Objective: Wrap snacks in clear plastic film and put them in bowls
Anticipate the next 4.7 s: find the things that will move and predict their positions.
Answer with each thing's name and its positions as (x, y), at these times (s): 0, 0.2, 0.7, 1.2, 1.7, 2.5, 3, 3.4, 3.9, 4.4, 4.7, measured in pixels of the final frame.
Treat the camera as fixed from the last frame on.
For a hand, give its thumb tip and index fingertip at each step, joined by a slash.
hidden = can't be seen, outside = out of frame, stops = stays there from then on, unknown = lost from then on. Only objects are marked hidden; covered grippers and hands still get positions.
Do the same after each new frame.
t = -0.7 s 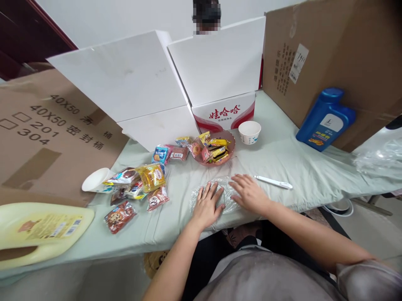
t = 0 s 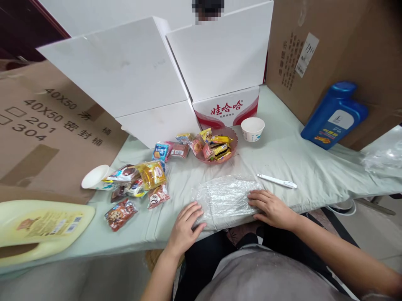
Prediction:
clear plastic film: (226, 201) (229, 203) (228, 196) (227, 198) (228, 194) (242, 197) (242, 195) (242, 189) (242, 187) (238, 181) (236, 185)
left hand: (204, 222)/(205, 214) (202, 226)/(204, 223) (199, 195)/(201, 195) (232, 205)/(227, 188) (242, 215)/(245, 203) (244, 215)/(242, 198) (236, 196)/(238, 193) (240, 194)/(242, 192) (234, 194)/(244, 182) (233, 192)/(241, 187) (229, 193)/(237, 192)
right hand: (254, 215)/(247, 205) (259, 212)/(254, 215) (254, 186)/(254, 187) (232, 216)/(229, 191) (261, 213)/(253, 211) (232, 180)/(232, 179) (232, 176)/(234, 175) (243, 174)/(243, 172) (246, 195)/(242, 196) (241, 174)/(243, 173) (241, 189)/(235, 183)

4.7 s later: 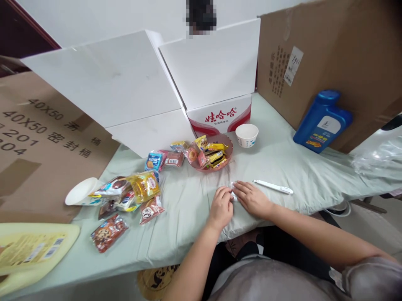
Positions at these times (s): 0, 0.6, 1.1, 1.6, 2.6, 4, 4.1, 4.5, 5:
clear plastic film: (144, 186) (144, 186) (144, 186) (141, 183) (237, 217) (227, 219) (230, 219) (231, 214) (227, 211)
yellow snack packet: hidden hidden hidden hidden hidden (239, 216) (243, 213) (225, 202) (176, 183)
yellow snack packet: hidden hidden hidden hidden hidden (228, 206) (227, 199) (216, 189) (211, 195)
white utility knife: (274, 186) (274, 186) (264, 185) (266, 189) (241, 208) (278, 190) stops
left hand: (227, 201)/(235, 200) (227, 200)/(234, 200) (229, 200)/(234, 198) (155, 180)/(121, 179) (228, 225)/(229, 215) (234, 235)/(242, 228) (238, 227)/(242, 213) (221, 208)/(219, 199) (181, 186)/(171, 186)
right hand: (238, 197)/(232, 191) (238, 132)/(241, 134) (254, 174)/(254, 169) (266, 191)/(264, 183) (248, 212)/(240, 205) (252, 248)/(256, 243) (250, 243)/(255, 239) (248, 211)/(245, 205) (249, 213)/(246, 211)

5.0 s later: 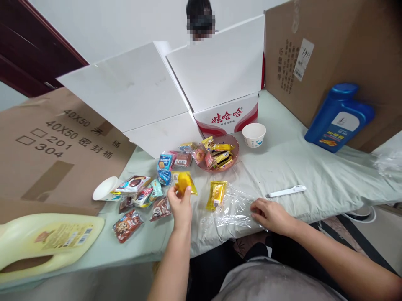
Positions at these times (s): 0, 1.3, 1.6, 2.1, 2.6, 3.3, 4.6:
yellow snack packet: (184, 182) (223, 160) stops
yellow snack packet: (217, 195) (198, 150) (205, 156) stops
left hand: (189, 186)/(180, 185) (203, 155)/(191, 145) (239, 200)/(242, 194) (220, 219)/(221, 213) (214, 197)/(210, 199) (213, 193)/(209, 195) (201, 211)/(194, 210)
right hand: (255, 215)/(252, 212) (254, 215)/(252, 214) (254, 216)/(251, 215) (251, 229)/(247, 215) (224, 188)/(224, 177) (231, 178)/(236, 180) (254, 162)/(254, 165)

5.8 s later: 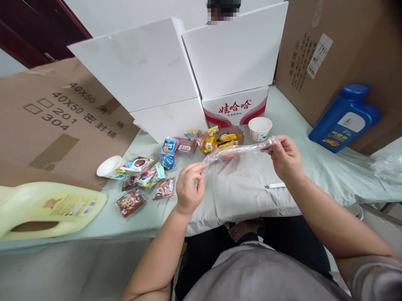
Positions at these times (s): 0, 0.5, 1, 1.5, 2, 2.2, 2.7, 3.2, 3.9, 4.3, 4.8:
clear plastic film: (237, 152) (237, 197) (231, 196) (229, 196) (235, 197) (235, 198) (233, 198) (234, 195) (232, 191) (230, 185) (233, 186)
left hand: (202, 177)/(202, 180) (210, 214)/(217, 217) (211, 186)/(208, 185) (194, 170)/(195, 169) (213, 225)/(218, 217) (204, 233)/(209, 236) (214, 243)/(220, 245) (204, 218)/(207, 217) (203, 186)/(198, 187) (201, 179)/(199, 179) (207, 177)/(202, 176)
right hand: (275, 141)/(268, 144) (257, 207)/(256, 208) (226, 214)/(220, 192) (218, 223)/(211, 196) (224, 192)/(219, 181) (224, 193)/(219, 181) (224, 192)/(220, 180) (255, 223)/(239, 201) (266, 216)/(250, 196) (258, 179)/(256, 180) (259, 178)/(260, 172)

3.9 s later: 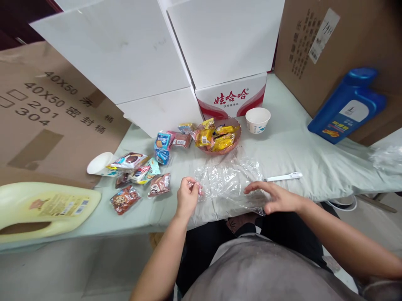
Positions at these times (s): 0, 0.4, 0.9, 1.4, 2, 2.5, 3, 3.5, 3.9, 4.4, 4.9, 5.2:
clear plastic film: (229, 186) (227, 179) (231, 180) (232, 180) (228, 182) (231, 182) (228, 176) (227, 173) (225, 177) (229, 174) stops
left hand: (199, 182)/(194, 182) (197, 174)/(195, 175) (204, 172)/(198, 171) (223, 186)/(226, 175) (209, 194)/(202, 177) (199, 202)/(205, 201) (201, 175)/(202, 175) (199, 175)/(200, 174) (231, 184)/(228, 175) (240, 211)/(243, 189) (244, 210)/(239, 187) (244, 211)/(240, 187)
right hand: (263, 212)/(247, 191) (256, 173)/(253, 174) (257, 171)/(258, 165) (259, 167)/(258, 163) (244, 202)/(242, 176) (260, 197)/(256, 195) (251, 169)/(253, 170) (247, 163)/(250, 160) (247, 176)/(248, 175) (239, 165)/(234, 173) (229, 160)/(228, 161) (231, 166)/(226, 164)

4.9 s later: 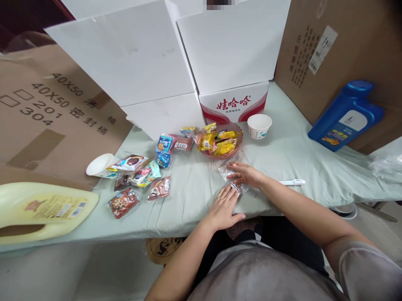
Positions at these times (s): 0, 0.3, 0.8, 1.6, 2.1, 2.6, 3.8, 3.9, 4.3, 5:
clear plastic film: (232, 178) (231, 180) (230, 182) (231, 188) (236, 188) hidden hidden hidden hidden hidden
white utility knife: (288, 182) (288, 182) (288, 182) (288, 182) (288, 182) (288, 182) (234, 194) (246, 187) (274, 178) (274, 178)
red-brown snack packet: (160, 188) (160, 188) (160, 188) (160, 188) (160, 188) (160, 188) (226, 191) (227, 191) (232, 193) (233, 185)
clear plastic film wrapper: (160, 188) (160, 188) (160, 188) (160, 188) (160, 188) (160, 188) (226, 191) (226, 191) (232, 193) (226, 184)
left hand: (245, 217)/(240, 192) (245, 217)/(241, 193) (230, 200)/(230, 190) (230, 197)/(229, 186) (225, 195)/(227, 190) (229, 197)/(232, 196) (210, 186)/(211, 184) (211, 190)/(213, 187) (231, 200)/(226, 188) (208, 188)/(200, 179)
right hand: (231, 165)/(229, 165) (232, 171)/(228, 169) (237, 207)/(231, 191) (234, 179)/(236, 180) (243, 189)/(235, 187) (258, 128)/(257, 122) (245, 198)/(236, 195) (255, 190)/(246, 187) (237, 200)/(233, 180) (258, 188)/(253, 186)

